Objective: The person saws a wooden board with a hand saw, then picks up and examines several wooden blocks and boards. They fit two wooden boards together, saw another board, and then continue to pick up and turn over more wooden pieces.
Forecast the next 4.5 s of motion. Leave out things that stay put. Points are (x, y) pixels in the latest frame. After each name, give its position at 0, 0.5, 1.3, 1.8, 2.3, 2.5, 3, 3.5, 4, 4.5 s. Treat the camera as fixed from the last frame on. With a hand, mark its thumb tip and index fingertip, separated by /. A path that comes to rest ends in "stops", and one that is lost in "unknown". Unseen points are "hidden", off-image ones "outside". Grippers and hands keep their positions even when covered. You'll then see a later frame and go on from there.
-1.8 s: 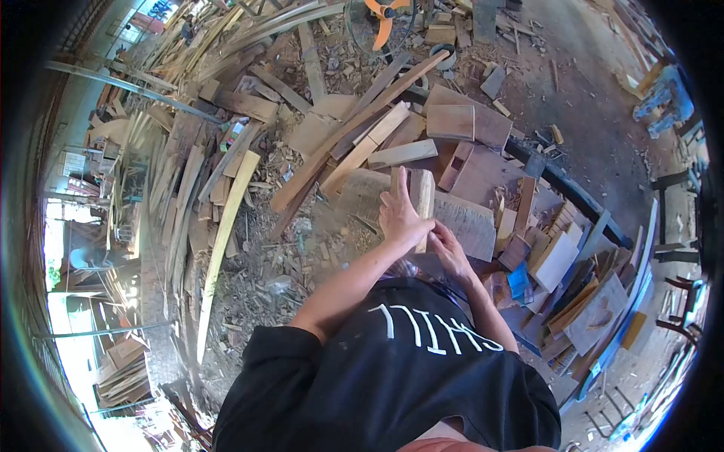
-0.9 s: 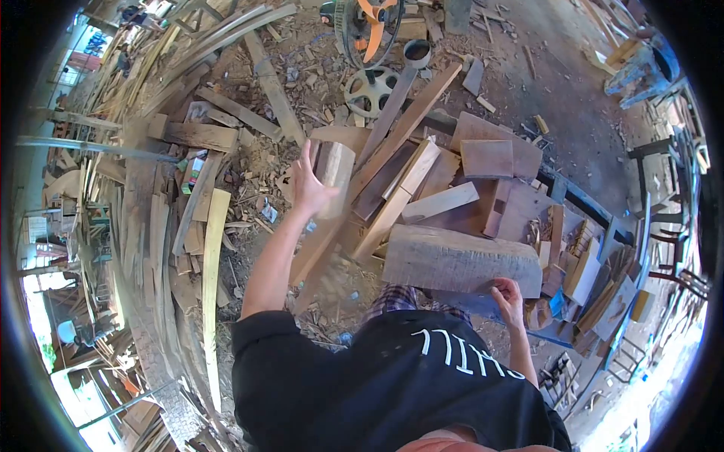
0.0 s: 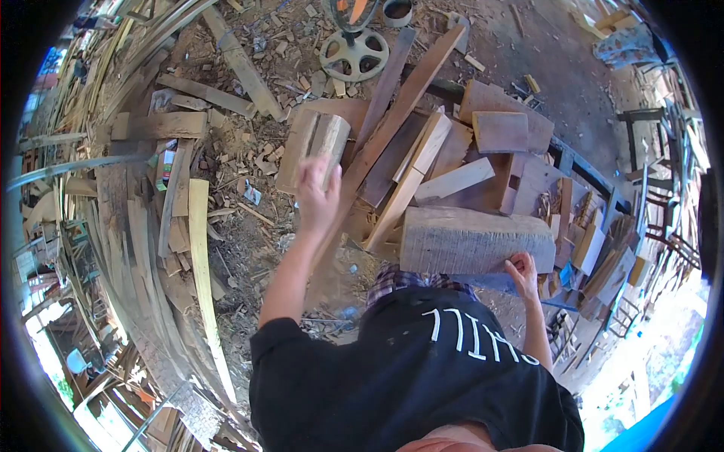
long curved brown plank: (379, 141) (379, 141) (372, 170) (441, 178) (527, 218) (528, 219) (526, 228) (514, 225) (512, 218) (507, 217)
left hand: (340, 170)/(330, 156) (343, 221)/(324, 201) (354, 239)/(346, 222) (406, 265)/(400, 238) (463, 289)/(470, 263) (461, 286)/(472, 262) (502, 273)/(507, 245) (514, 258)/(516, 235) (522, 253)/(518, 236) (520, 254)/(514, 237)
right hand: (506, 264)/(514, 262) (506, 264)/(514, 262) (505, 264)/(514, 262) (529, 271)/(532, 271) (584, 311)/(584, 311) (588, 299)/(590, 299) (589, 293)/(592, 291) (598, 316)/(607, 316) (608, 305)/(617, 300) (609, 301)/(615, 307)

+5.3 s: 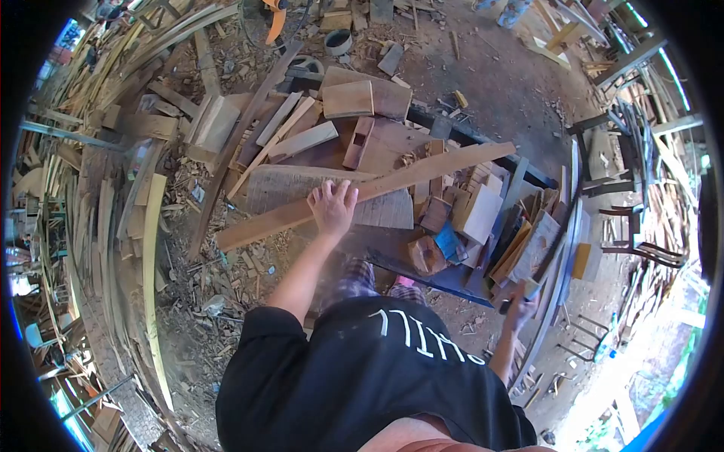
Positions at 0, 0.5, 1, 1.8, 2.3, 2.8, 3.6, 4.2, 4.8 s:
hand saw with blue blade: (547, 262) (395, 195) (378, 223) (374, 228) (379, 218) (378, 212) (381, 221) (366, 198) (375, 219)
left hand: (355, 192)/(346, 184) (343, 181)/(336, 184) stops
right hand: (523, 284)/(522, 283) (411, 271)/(417, 266) (397, 295)/(406, 284) (391, 305)/(399, 295) (395, 283)/(405, 275) (389, 266)/(397, 257) (396, 283)/(404, 274) (383, 248)/(394, 245) (397, 287)/(406, 285)

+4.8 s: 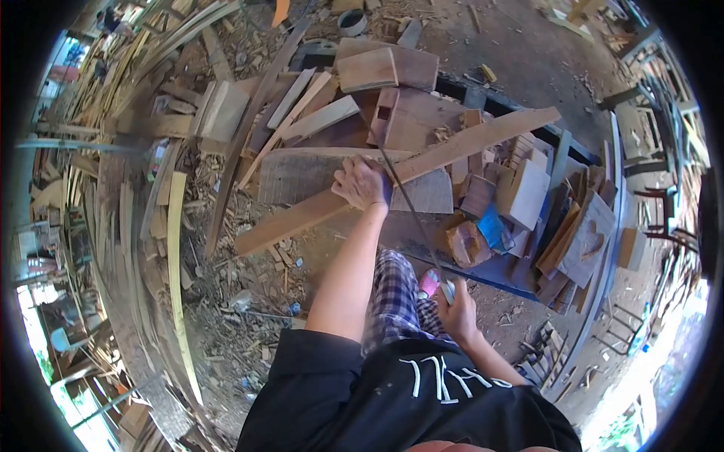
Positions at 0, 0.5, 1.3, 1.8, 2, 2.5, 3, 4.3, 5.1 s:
hand saw with blue blade: (408, 203) (412, 202) (410, 216) (413, 218) (392, 166) (389, 181) (397, 187) (611, 247) (620, 223)
board with carved heart: (587, 241) (587, 241) (587, 241) (587, 241) (587, 241) (587, 241) (587, 241) (587, 241) (614, 277)
left hand: (367, 159)/(361, 164) (366, 160)/(360, 165) (367, 160)/(358, 165) (366, 160)/(358, 164) (367, 159)/(359, 163) (366, 158)/(359, 164) (366, 158)/(360, 165) (507, 257)/(508, 250) (568, 265)/(569, 238)
right hand: (436, 284)/(446, 281) (436, 291)/(447, 284) (433, 288)/(445, 283) (437, 285)/(449, 281) (421, 241)/(432, 236) (419, 244)/(433, 241) (423, 246)/(437, 246) (595, 267)/(605, 268) (624, 286)/(619, 294)

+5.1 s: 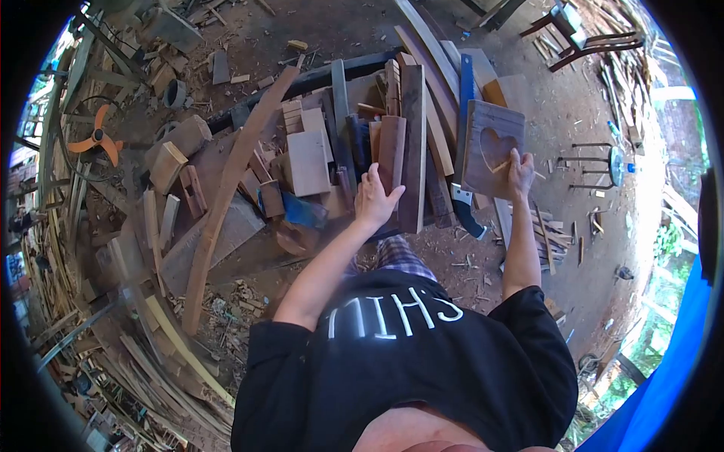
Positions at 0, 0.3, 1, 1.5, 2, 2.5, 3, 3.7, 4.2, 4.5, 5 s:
curved reddish-brown board: (391, 153) (383, 160) (377, 169) (408, 157) stops
thick pale wooden block: (308, 163) (308, 163) (308, 163) (308, 163) (308, 163) (308, 163) (308, 163) (349, 163) (354, 175) (375, 178) (398, 198)
narrow tan block with saw marks: hidden hidden hidden (318, 217) (318, 209) (303, 201) (312, 214) (267, 198) (266, 184) stops
left hand: (396, 188)/(374, 166) (392, 183)/(368, 163) (387, 200)/(367, 184) (331, 216)/(334, 220) (330, 214)/(332, 220) (298, 222)/(305, 226) (317, 225)/(306, 225) (274, 228)/(267, 230) (306, 216)/(303, 212) (322, 213)/(309, 212) (320, 207)/(308, 209)
right hand: (514, 149)/(518, 159) (504, 146)/(509, 151) (404, 196)/(397, 196) (414, 183)/(416, 181) (415, 186)/(418, 181) (414, 185)/(427, 175) (337, 180)/(353, 149) (340, 179)/(356, 146) (348, 189)/(359, 156) (385, 189)/(379, 162) (418, 209)/(403, 185)

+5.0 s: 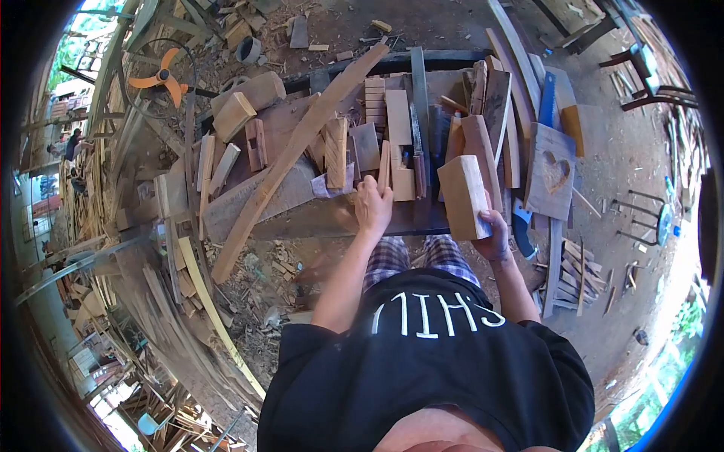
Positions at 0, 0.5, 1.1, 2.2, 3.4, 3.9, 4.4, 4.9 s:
thick pale wooden block: (465, 198) (455, 200) (453, 196) (426, 200) (415, 211) (405, 215) (376, 225) (247, 223)
thin reddish wooden slat: (384, 168) (392, 182) (450, 198) (409, 203) (387, 214) (377, 216) (347, 228) (224, 220)
left hand: (387, 188)/(374, 188) (392, 215)/(384, 189) (447, 227)/(429, 189) (413, 207)/(409, 189) (396, 214)/(392, 196) (391, 207)/(389, 197) (359, 217)/(364, 207) (236, 222)/(236, 213)
right hand: (485, 214)/(473, 186) (478, 214)/(452, 190) (460, 203)/(439, 181) (443, 201)/(419, 179) (410, 204)/(416, 180) (400, 208)/(409, 187) (375, 219)/(379, 194) (303, 215)/(307, 205)

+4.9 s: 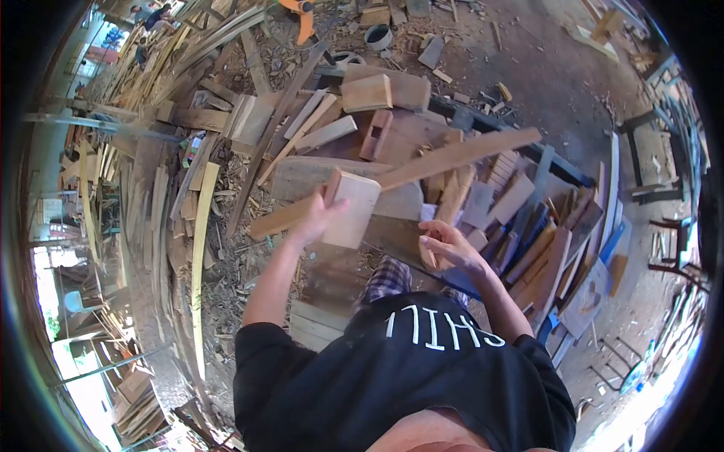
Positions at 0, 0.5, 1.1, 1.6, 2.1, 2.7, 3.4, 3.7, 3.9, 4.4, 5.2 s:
thick pale wooden block: (352, 209) (288, 162) (287, 160) (288, 162) (283, 170) (284, 168) (280, 167) (283, 167) (285, 165) (282, 168) (281, 170)
wide curved brown block with pale edge: (366, 93) (366, 93) (365, 95) (343, 97) (316, 174) (302, 177) (299, 184) (299, 183) (299, 183) (295, 182) (292, 185)
left hand: (347, 202)/(342, 191) (295, 171)/(283, 153) (299, 174)/(286, 157) (299, 175)/(284, 157) (285, 173)/(284, 161) (280, 181)/(280, 167) (279, 180)/(277, 165) (280, 180)/(279, 167) (281, 179)/(281, 166) (265, 188)/(268, 186) (267, 192)/(269, 192)
right hand: (423, 239)/(421, 228) (369, 103)/(368, 81) (370, 104)/(363, 77) (350, 102)/(345, 82) (328, 177)/(311, 158) (310, 183)/(296, 164) (311, 186)/(309, 158) (312, 183)/(308, 158) (311, 183)/(308, 158) (308, 180)/(308, 154) (299, 171)/(301, 160)

